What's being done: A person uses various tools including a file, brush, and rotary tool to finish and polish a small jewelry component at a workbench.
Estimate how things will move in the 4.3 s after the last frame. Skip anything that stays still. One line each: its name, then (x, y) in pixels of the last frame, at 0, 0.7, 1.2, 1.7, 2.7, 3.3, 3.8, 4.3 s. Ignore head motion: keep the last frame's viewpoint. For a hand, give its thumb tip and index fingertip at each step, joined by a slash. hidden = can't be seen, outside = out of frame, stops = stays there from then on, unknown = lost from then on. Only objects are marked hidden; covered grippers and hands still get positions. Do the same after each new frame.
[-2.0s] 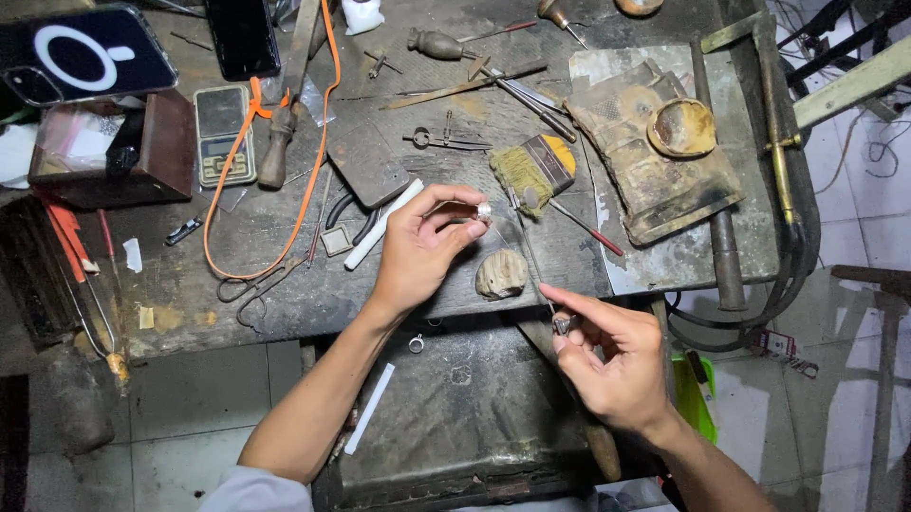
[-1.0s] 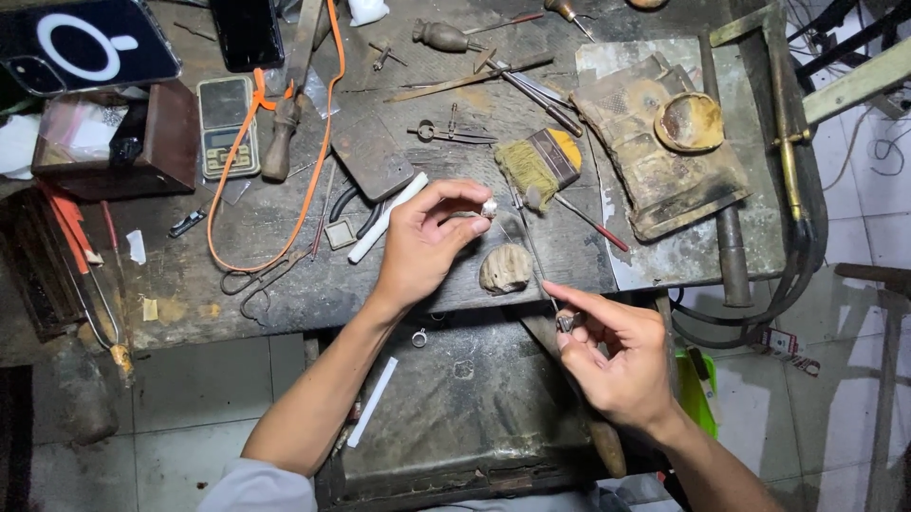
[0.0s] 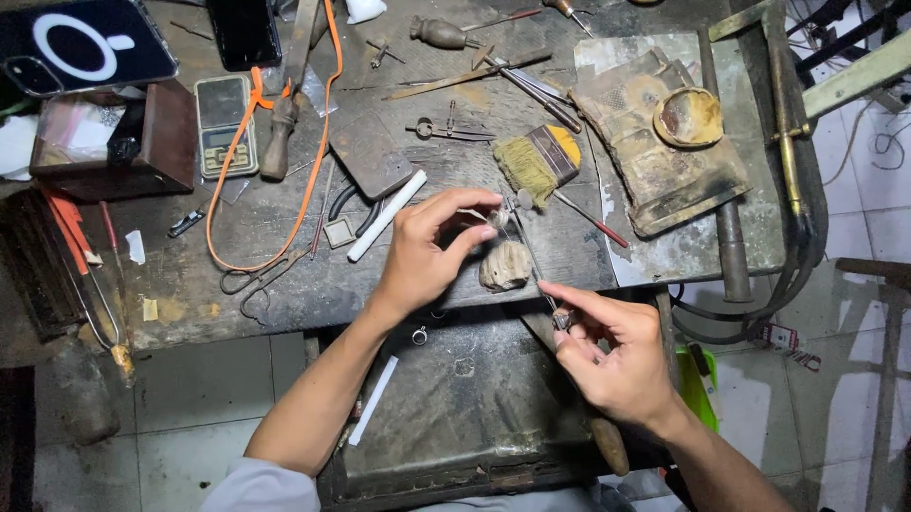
jeweler's saw with wooden handle: (538, 270) (539, 272) (553, 304) (552, 309) (514, 395) (462, 407) (473, 388) (476, 382)
small silver ring: (498, 218) (508, 233) hidden hidden hidden (467, 404) (474, 401) (474, 400)
left hand: (495, 228)/(496, 203) (504, 247)/(513, 223) (532, 316)/(550, 313) (530, 328)/(551, 328) outside outside outside outside
right hand: (561, 335)/(540, 286) (560, 333)/(538, 284) (567, 380)/(552, 327) (563, 399)/(549, 320) (523, 428)/(509, 381) (469, 342)/(458, 361) (474, 326)/(464, 341) (491, 321)/(482, 338)

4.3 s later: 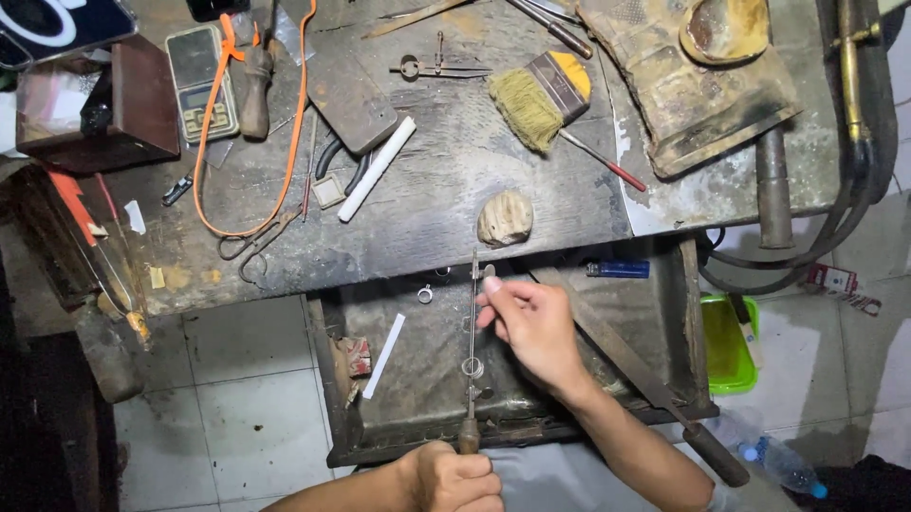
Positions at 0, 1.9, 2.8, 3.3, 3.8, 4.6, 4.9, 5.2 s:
jeweler's saw with wooden handle: (473, 348) (470, 355) (592, 211) (534, 214) (539, 213) (608, 159) (588, 142) (579, 129)
small silver ring: (471, 367) (469, 362) hidden hidden (516, 227) (507, 174) (504, 153) (501, 132)
white wax stick: (376, 169) (376, 169) (375, 174) (465, 207) (479, 212) (396, 170) (380, 161) (380, 161)
left hand: (490, 493)/(467, 505) (484, 496)/(459, 503) (372, 203)/(361, 192) (452, 225)/(455, 214) (458, 226)/(469, 220) (399, 182)/(396, 172) (478, 180)/(480, 147) (495, 138)/(494, 109)
right hand: (487, 286)/(479, 304) (497, 305)/(494, 314) (547, 300)/(565, 266) (531, 285)/(547, 260) (535, 278)/(536, 258) (557, 282)/(579, 228) (549, 255)/(579, 194) (540, 249)/(568, 186)

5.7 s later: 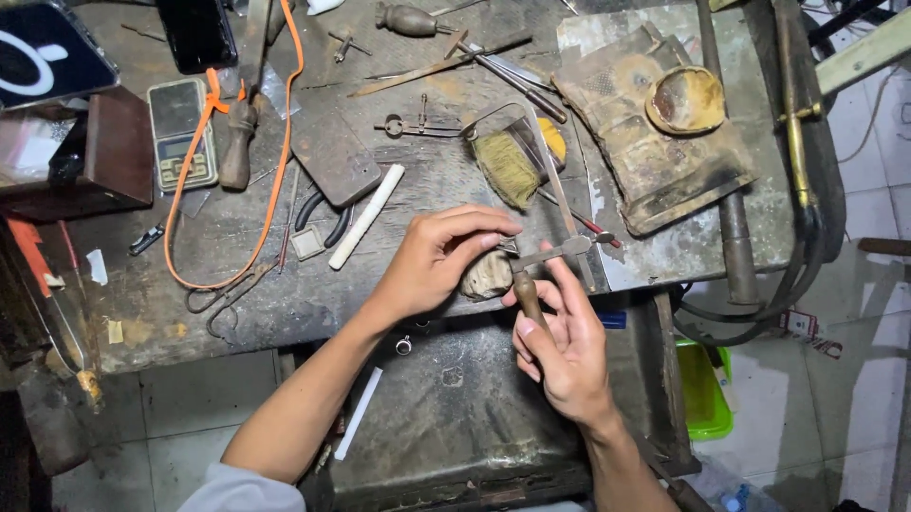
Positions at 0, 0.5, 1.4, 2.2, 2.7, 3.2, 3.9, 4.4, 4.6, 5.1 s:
jeweler's saw with wooden handle: (559, 206) (551, 246) (529, 253) (527, 259) (524, 256) (526, 263) (525, 281) (520, 259) (527, 288) (525, 267)
left hand: (499, 233)/(519, 227) (487, 245)/(504, 238) (486, 250)/(487, 251) (486, 255)/(483, 258) (482, 256)/(475, 261) (481, 253)/(474, 260) (480, 252)/(478, 259) (479, 251)/(477, 258) (479, 252)/(475, 259) (486, 251)/(462, 248)
right hand: (523, 321)/(548, 250) (531, 374)/(558, 301) (527, 361)/(534, 326) (526, 367)/(530, 336) (522, 366)/(528, 335) (523, 372)/(528, 341) (522, 385)/(530, 356) (519, 370)/(525, 339) (524, 392)/(533, 364) (522, 375)/(530, 347)

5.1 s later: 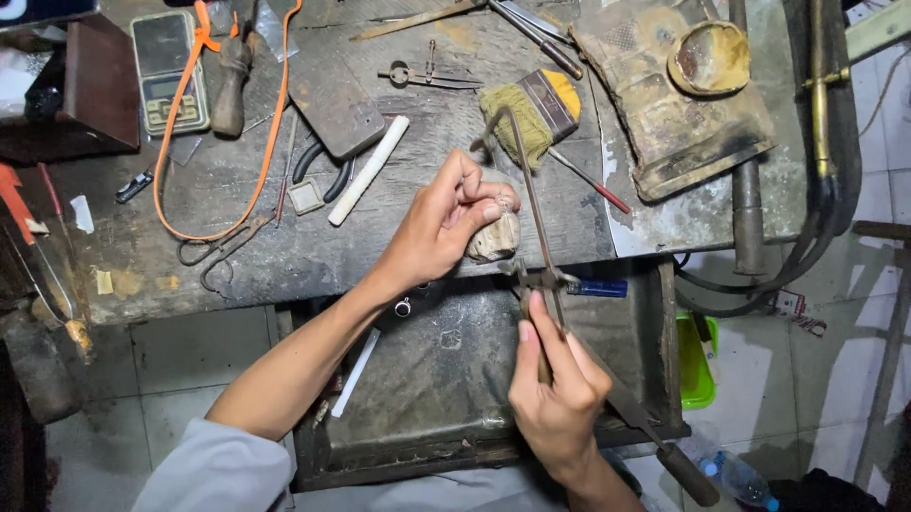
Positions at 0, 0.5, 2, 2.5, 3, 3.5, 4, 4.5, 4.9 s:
jeweler's saw with wooden handle: (538, 223) (536, 236) (536, 244) (529, 224) (538, 245) (533, 223) (541, 252) (540, 226) (543, 238)
right hand: (529, 333)/(539, 305) (530, 346)/(541, 316) (535, 355)/(542, 325) (526, 335)/(534, 305) (532, 357)/(542, 328) (530, 338)/(537, 309) (534, 359)/(542, 332) (532, 347)/(542, 316) (533, 351)/(544, 323)

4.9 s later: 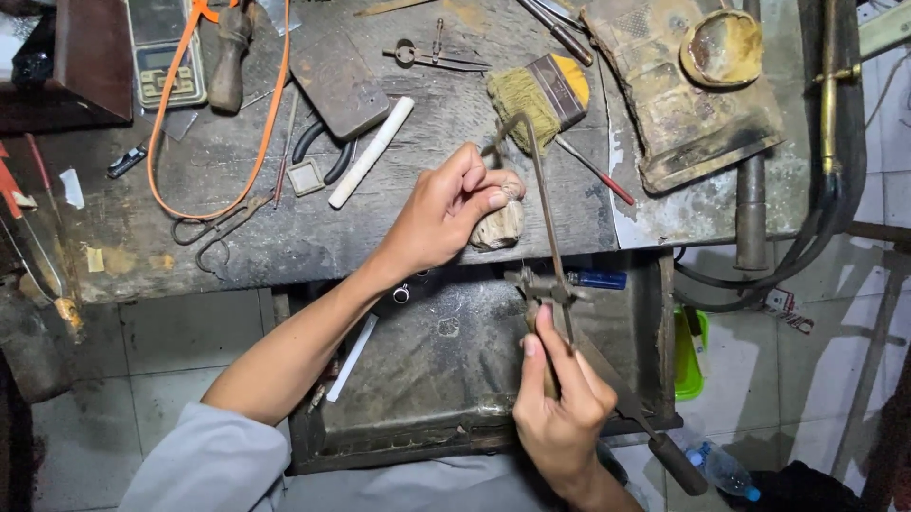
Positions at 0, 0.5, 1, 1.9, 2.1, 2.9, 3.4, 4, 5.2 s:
jeweler's saw with wooden handle: (548, 228) (544, 224) (551, 215) (557, 201) (553, 198) (553, 193) (558, 184) (558, 173) (558, 232)
left hand: (501, 193)/(466, 196) (501, 192)/(467, 196) (503, 195)/(484, 196) (506, 196)/(530, 172) (506, 196)/(520, 188) (504, 193)/(495, 196) stops
right hand: (534, 341)/(547, 313) (535, 343)/(547, 315) (539, 330)/(550, 298) (538, 317)/(551, 281) (538, 316)/(552, 278) (541, 311)/(551, 272) (538, 306)/(545, 267) (538, 298)/(545, 263) (536, 343)/(541, 308)

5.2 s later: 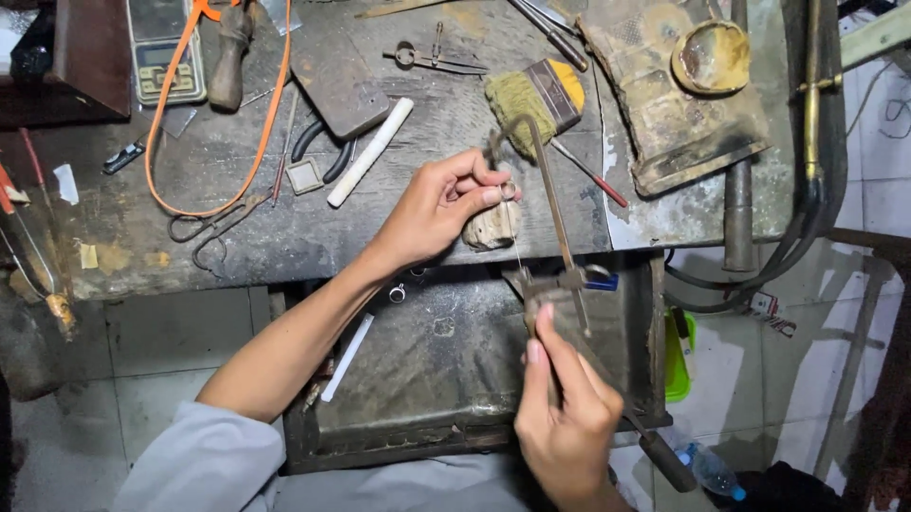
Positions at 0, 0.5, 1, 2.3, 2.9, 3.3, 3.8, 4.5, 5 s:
jeweler's saw with wooden handle: (557, 228) (551, 192) (555, 230) (554, 214) (560, 178) (573, 173) (571, 176) (544, 207) (557, 208)
left hand: (503, 190)/(489, 196) (504, 190)/(494, 197) (504, 190)/(490, 198) (503, 190)/(490, 197) (508, 187)/(514, 182) (498, 189)/(526, 162) (501, 186)/(521, 182) stops
right hand: (534, 336)/(539, 302) (531, 319)/(539, 283) (528, 343)/(537, 308) (525, 336)/(538, 302) (546, 301)/(554, 264) (555, 292)/(557, 251) (545, 295)/(555, 258) (550, 323)/(557, 293) (551, 327)/(562, 294)

